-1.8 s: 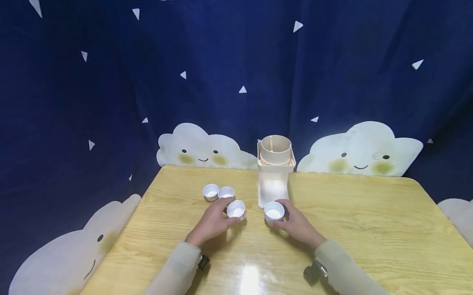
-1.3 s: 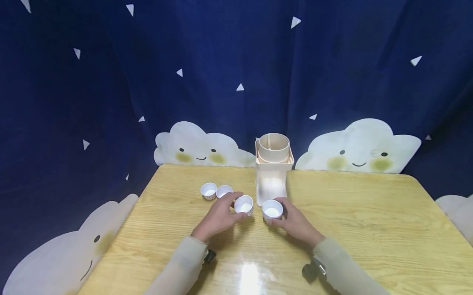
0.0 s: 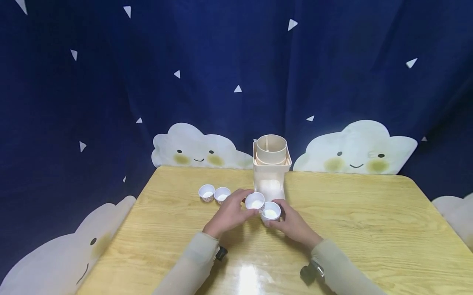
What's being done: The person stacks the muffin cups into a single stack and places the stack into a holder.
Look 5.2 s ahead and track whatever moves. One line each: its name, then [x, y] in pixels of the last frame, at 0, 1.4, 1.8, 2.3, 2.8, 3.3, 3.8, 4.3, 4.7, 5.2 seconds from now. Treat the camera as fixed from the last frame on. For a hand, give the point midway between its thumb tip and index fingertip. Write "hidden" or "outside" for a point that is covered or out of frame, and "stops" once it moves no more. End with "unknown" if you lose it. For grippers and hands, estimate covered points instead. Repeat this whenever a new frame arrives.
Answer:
white muffin cup: [255, 202] [265, 204] [269, 207] [271, 208] [270, 209] [271, 210] hidden hidden hidden hidden
left hand: [258, 200] [268, 201] [271, 204] [274, 206] [272, 208] [272, 205] [254, 198] [226, 187] [209, 184] [209, 189]

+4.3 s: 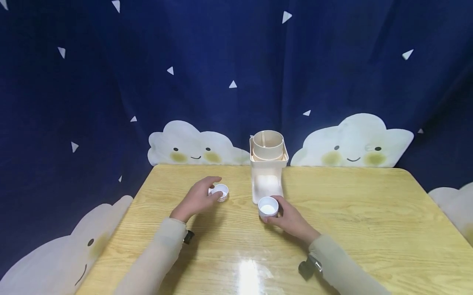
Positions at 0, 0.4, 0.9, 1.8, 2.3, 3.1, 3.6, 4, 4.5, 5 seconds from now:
white muffin cup: [204, 190] [204, 190] [204, 191] [204, 189] [203, 190] [202, 186] [213, 182] [227, 184] [246, 191] [260, 199]
left hand: [223, 185] [206, 182] [206, 187] [208, 188] [205, 188] [205, 184] [217, 180] [230, 183] [249, 190] [263, 198]

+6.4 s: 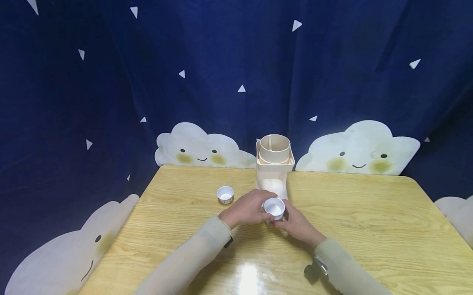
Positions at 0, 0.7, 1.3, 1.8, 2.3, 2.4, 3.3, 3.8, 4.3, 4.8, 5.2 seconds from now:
white muffin cup: [225, 195] [225, 195] [225, 195] [225, 195] [226, 195] [226, 195] [225, 194] [224, 194] [227, 195] [234, 192] [241, 193]
left hand: [277, 211] [272, 202] [256, 191] [237, 182] [231, 190] [231, 190] [230, 193] [229, 192] [231, 193] [238, 190] [246, 191]

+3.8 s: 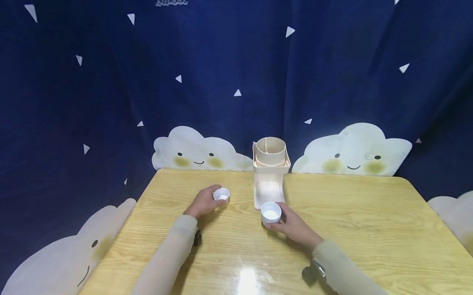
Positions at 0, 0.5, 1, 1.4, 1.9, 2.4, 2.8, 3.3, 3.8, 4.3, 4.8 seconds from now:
white muffin cup: [221, 196] [223, 197] [231, 194] [238, 195] [249, 198] [260, 201] [269, 205] [269, 207] [270, 208] [270, 210] hidden
left hand: [226, 194] [228, 196] [235, 192] [243, 193] [253, 197] [266, 200] [274, 204] [274, 206] [275, 206] [270, 202] [257, 197]

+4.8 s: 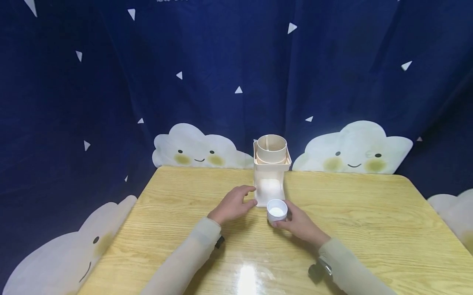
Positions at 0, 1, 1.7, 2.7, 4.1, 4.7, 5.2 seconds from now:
stack of white muffin cups: [277, 212] [291, 214] [291, 214] [293, 209] [315, 154] [300, 134] [283, 126]
left hand: [258, 195] [270, 209] stops
right hand: [275, 212] [289, 214] [289, 214] [292, 208] [315, 152] [300, 129] [283, 121]

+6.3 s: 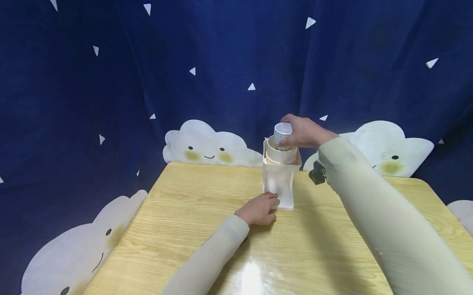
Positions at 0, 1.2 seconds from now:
stack of white muffin cups: [283, 135] [281, 146]

